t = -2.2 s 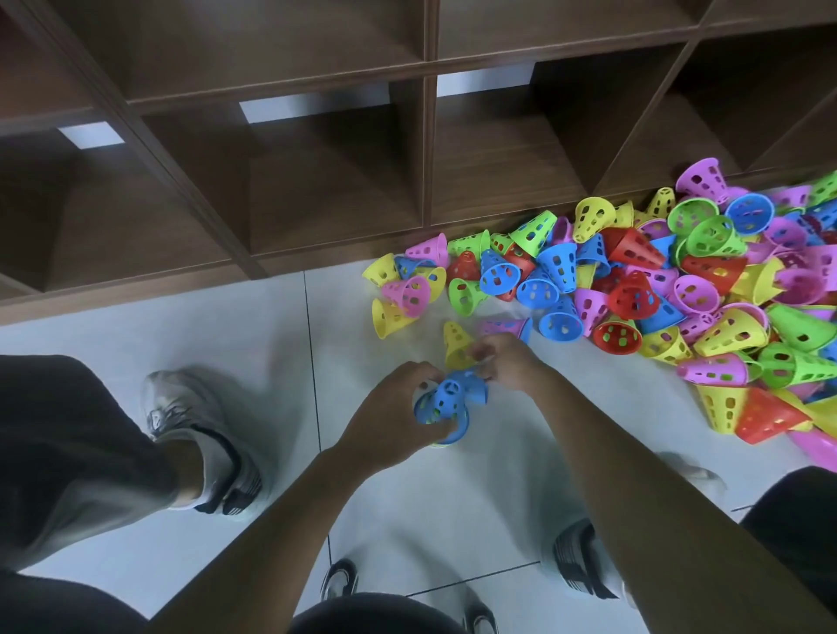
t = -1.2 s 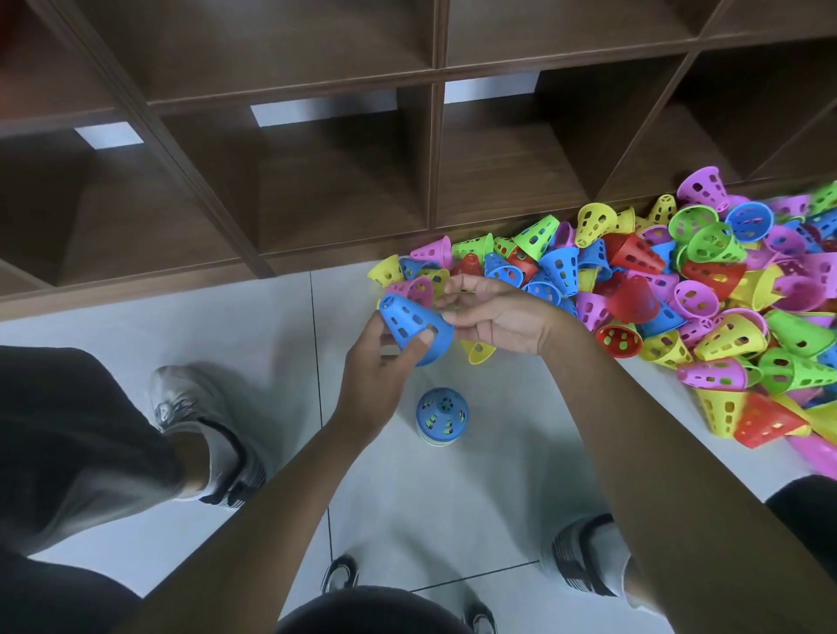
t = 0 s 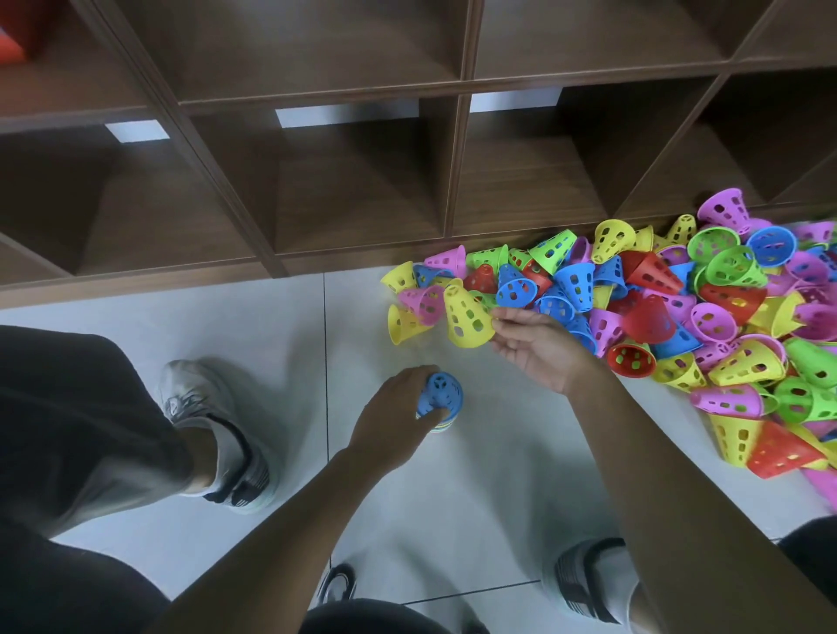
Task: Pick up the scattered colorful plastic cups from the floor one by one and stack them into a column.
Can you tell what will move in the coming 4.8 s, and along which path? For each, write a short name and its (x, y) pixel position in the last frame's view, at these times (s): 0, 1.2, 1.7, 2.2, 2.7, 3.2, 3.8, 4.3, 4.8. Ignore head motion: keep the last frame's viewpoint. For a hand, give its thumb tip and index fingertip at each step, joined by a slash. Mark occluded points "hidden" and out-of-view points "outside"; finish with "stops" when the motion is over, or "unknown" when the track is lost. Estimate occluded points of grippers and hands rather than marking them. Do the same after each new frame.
yellow perforated cup: (467, 316) (440, 397) (436, 398) (436, 398) (436, 398) hidden hidden hidden hidden
pink perforated cup: (520, 334) (520, 334) (497, 335) (421, 332) (404, 346) (427, 390) (435, 395) (435, 399) hidden
pink perforated cup: (422, 303) (422, 303) (422, 303) (422, 303) (422, 303) (417, 303) (426, 307) (420, 340) (437, 386)
yellow perforated cup: (405, 324) (405, 324) (405, 324) (405, 324) (405, 324) (405, 324) (405, 324) (405, 324) (477, 346)
left hand: (445, 410)/(437, 369) (453, 417)/(440, 369) (452, 380)/(430, 351) (431, 344)/(425, 333) (411, 351)/(412, 346) (443, 403)/(434, 370) (453, 400)/(440, 380) (424, 347)/(423, 333) (450, 395)/(435, 366)
right hand: (494, 327)/(487, 314) (516, 346)/(526, 333) (515, 329)/(514, 329) (469, 312)/(447, 323) (441, 286)/(424, 308) (424, 273)/(406, 296) (489, 269)/(449, 304) (476, 283)/(444, 332) (482, 327)/(482, 330)

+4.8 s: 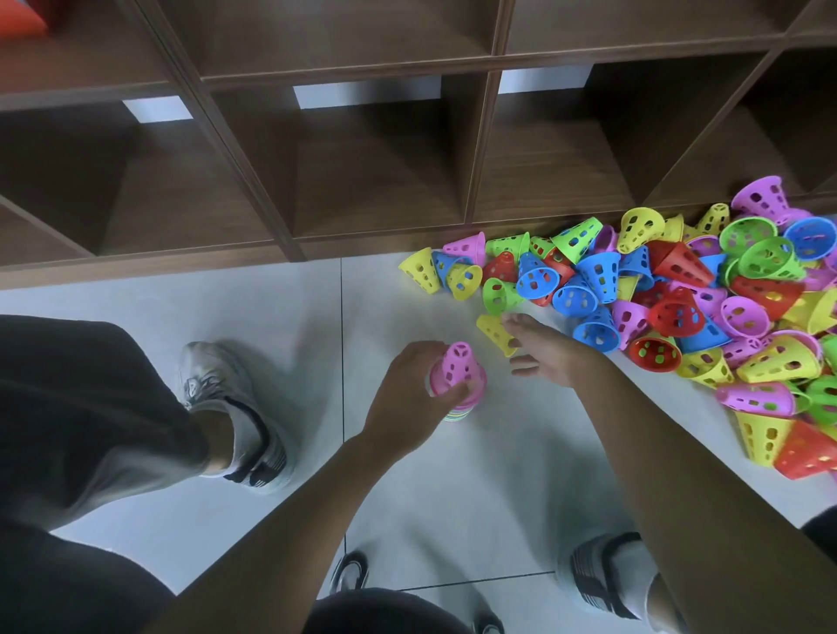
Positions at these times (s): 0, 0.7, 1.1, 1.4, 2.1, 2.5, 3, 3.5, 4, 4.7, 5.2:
yellow perforated cup: (497, 335) (479, 310) (452, 321) (447, 320) (459, 378) (453, 353) (445, 327) (448, 335) (448, 335) hidden hidden
blue perforated cup: (536, 277) (536, 277) (536, 277) (536, 277) (536, 277) (527, 271) (498, 271) (460, 272) (436, 306) (444, 325) (444, 325)
green perforated cup: (498, 295) (498, 295) (498, 295) (498, 295) (498, 295) (498, 295) (498, 295) (498, 295) (498, 295) (510, 292) (462, 239)
column of nested cups: (456, 403) (456, 403) (456, 403) (456, 403) (456, 403) (451, 372) (443, 356) stops
left hand: (471, 384)/(455, 354) (471, 373)/(449, 340) (454, 333)/(443, 314) (447, 330)/(446, 317) (461, 395)/(455, 357) (453, 369)/(450, 331) (452, 340)/(444, 311) (460, 290)/(446, 263) (440, 319)/(422, 301) (420, 323)/(423, 314) (456, 273)/(443, 272)
right hand: (503, 316)/(502, 319) (511, 285)/(485, 301) (489, 277)/(459, 305) (489, 275)/(468, 299) (520, 265)/(529, 258) (527, 263)/(529, 262) (544, 262)/(515, 270) (515, 243)/(482, 266) (527, 283)/(518, 281) (541, 292)/(527, 292) (519, 222)/(501, 257)

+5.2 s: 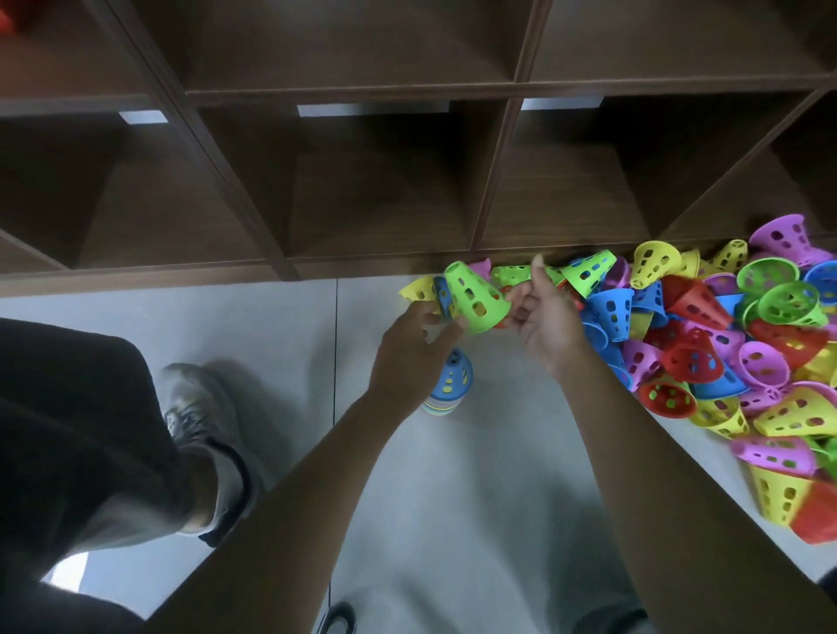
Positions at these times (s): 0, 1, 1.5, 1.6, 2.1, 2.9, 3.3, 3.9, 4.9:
green perforated cup: (476, 297) (447, 355) (443, 374) (443, 374) (443, 374) (443, 374) hidden hidden hidden
yellow perforated cup: (467, 312) (463, 306) (478, 308) (485, 301) (441, 288) (429, 333) (446, 367) stops
blue perforated cup: (442, 293) (442, 293) (442, 293) (442, 293) (442, 293) (442, 293) (442, 293) (439, 289) (409, 301)
left hand: (463, 316)/(448, 313) (465, 376)/(455, 338) (444, 344)/(440, 345) (435, 335)/(436, 337) (447, 310)/(434, 290) (438, 344)/(425, 322) (449, 380)/(440, 343) (406, 353)/(406, 336) (399, 293)/(393, 285)
right hand: (533, 260)/(513, 299) (479, 274)/(462, 296) (526, 280)/(499, 300) (541, 282)/(504, 305) (520, 258)/(471, 301) (449, 267)/(444, 283) (458, 270)/(446, 288) (470, 268)/(447, 288) (471, 254)/(446, 290)

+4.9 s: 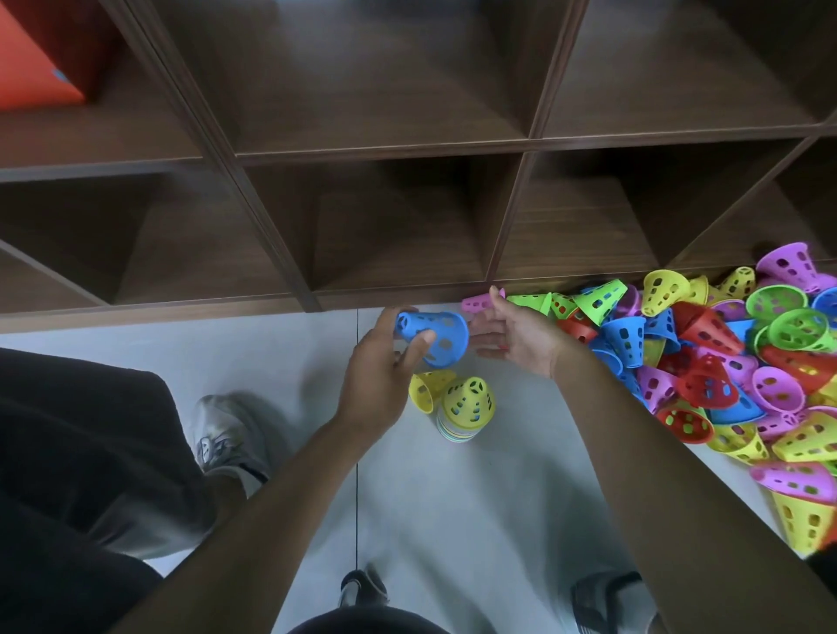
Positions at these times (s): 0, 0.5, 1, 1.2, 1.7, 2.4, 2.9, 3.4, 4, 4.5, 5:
blue perforated cup: (434, 336) (472, 398) (454, 419) (442, 414) (450, 403) (480, 406) (480, 406) (480, 406) hidden hidden hidden
yellow perforated cup: (430, 390) (430, 390) (433, 360) (431, 358) (449, 338) (503, 319) (478, 334) (499, 376) (490, 400) (485, 408) (485, 408)
blue perforated cup: (599, 361) (599, 361) (599, 361) (599, 361) (599, 361) (599, 361) (599, 361) (599, 361) (594, 364) (595, 343) (498, 349)
left hand: (426, 329)/(419, 321) (483, 399)/(474, 381) (447, 418)/(460, 392) (434, 413)/(444, 388) (443, 403)/(454, 380) (473, 340)/(442, 317) (474, 346)/(447, 320) (496, 389)/(483, 370) (498, 410)/(479, 375) (490, 373)/(485, 363) (495, 353)/(488, 335)
right hand: (489, 289)/(466, 322) (513, 317)/(495, 335) (453, 381)/(451, 362) (436, 389)/(436, 362) (449, 365)/(457, 360) (508, 312)/(501, 319) (496, 276)/(486, 302) (592, 328)/(591, 333) (594, 349)/(604, 346) (644, 324)/(616, 335) (536, 305)/(514, 339)

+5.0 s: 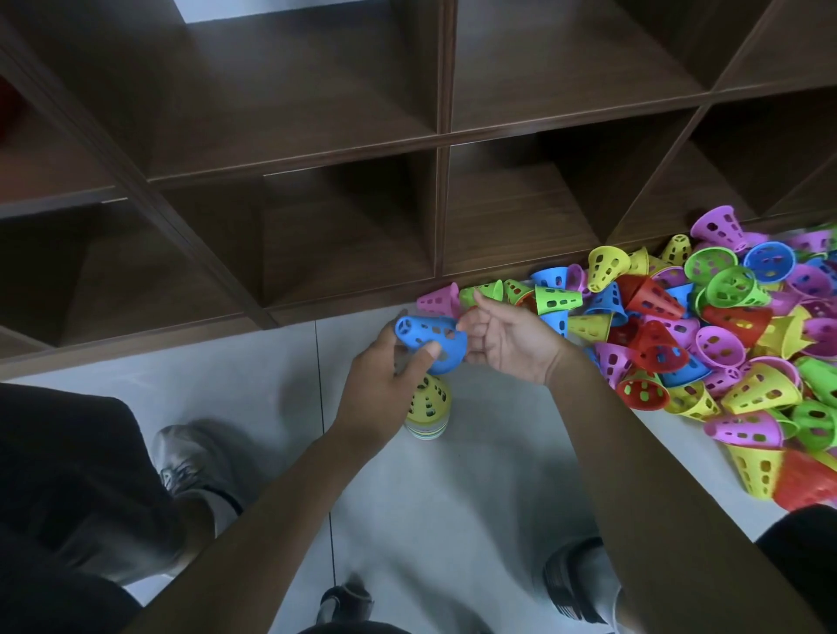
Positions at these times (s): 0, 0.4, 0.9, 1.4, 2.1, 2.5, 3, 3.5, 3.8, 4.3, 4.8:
blue perforated cup: (433, 341) (425, 342) (428, 384) (424, 397) (423, 400) (423, 400) hidden hidden hidden hidden hidden
blue perforated cup: (570, 376) (572, 376) (573, 376) (544, 369) (445, 334) (414, 346) (421, 386) (420, 392) stops
red perforated cup: (469, 327) (469, 327) (469, 327) (469, 327) (469, 327) (469, 327) (469, 327) (461, 335) (461, 329) (427, 315) (402, 334)
left hand: (431, 344)/(425, 328) (426, 333)/(419, 331) (436, 387)/(428, 367) (435, 401)/(424, 380) (437, 344)/(421, 316) (422, 343)/(411, 330) (435, 395)/(428, 367) (437, 397)/(424, 370) (417, 357)/(419, 361) (412, 334)/(393, 303) (418, 344)/(403, 325)
right hand: (471, 294)/(454, 330) (496, 298)/(486, 324) (574, 351)/(577, 356) (579, 353)/(554, 364) (496, 302)/(471, 345) (477, 311)/(452, 335) (464, 338)/(479, 311) (463, 328)/(464, 316) (466, 317)/(471, 305) (441, 288)/(447, 268) (441, 268)/(436, 279)

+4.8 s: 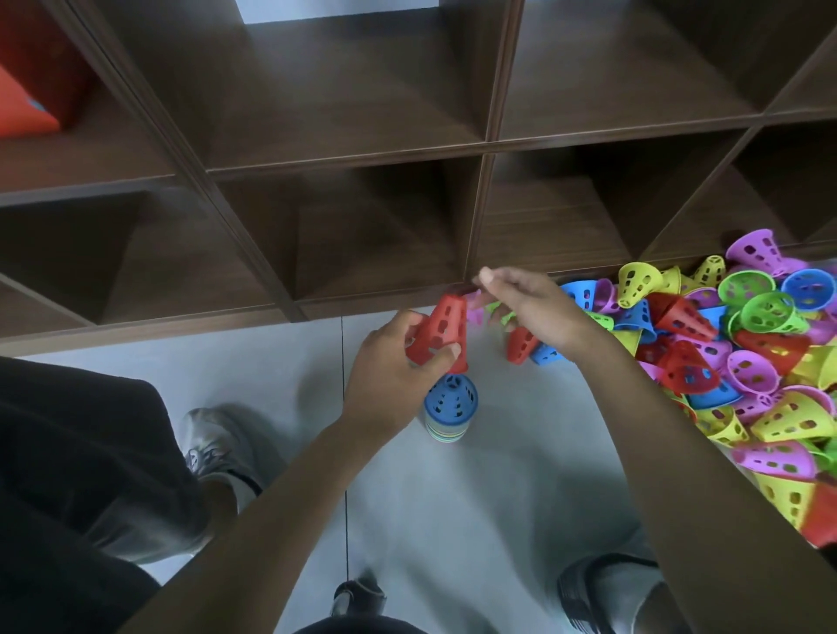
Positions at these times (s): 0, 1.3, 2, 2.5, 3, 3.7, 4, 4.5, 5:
red perforated cup: (439, 335) (450, 395) (454, 402) (454, 402) hidden hidden hidden hidden hidden
red perforated cup: (521, 344) (500, 349) (460, 333) (453, 363) (450, 393) (453, 396) (453, 396) (453, 396) hidden
green perforated cup: (542, 301) (542, 301) (542, 301) (542, 301) (542, 301) (529, 304) (497, 307) (439, 326) (454, 373)
left hand: (453, 346)/(439, 326) (461, 402)/(447, 370) (458, 358)/(440, 315) (457, 365)/(440, 351) (461, 403)/(448, 369) (453, 360)/(448, 354) (450, 352)/(443, 339) (459, 347)/(437, 323) (474, 396)/(454, 354)
right hand: (481, 273)/(473, 283) (518, 326)/(510, 340) (517, 304)/(480, 325) (538, 321)/(532, 322) (529, 314)/(534, 302) (557, 303)/(551, 301) (547, 291)/(521, 307) (500, 284)/(464, 315) (563, 316)/(551, 322)

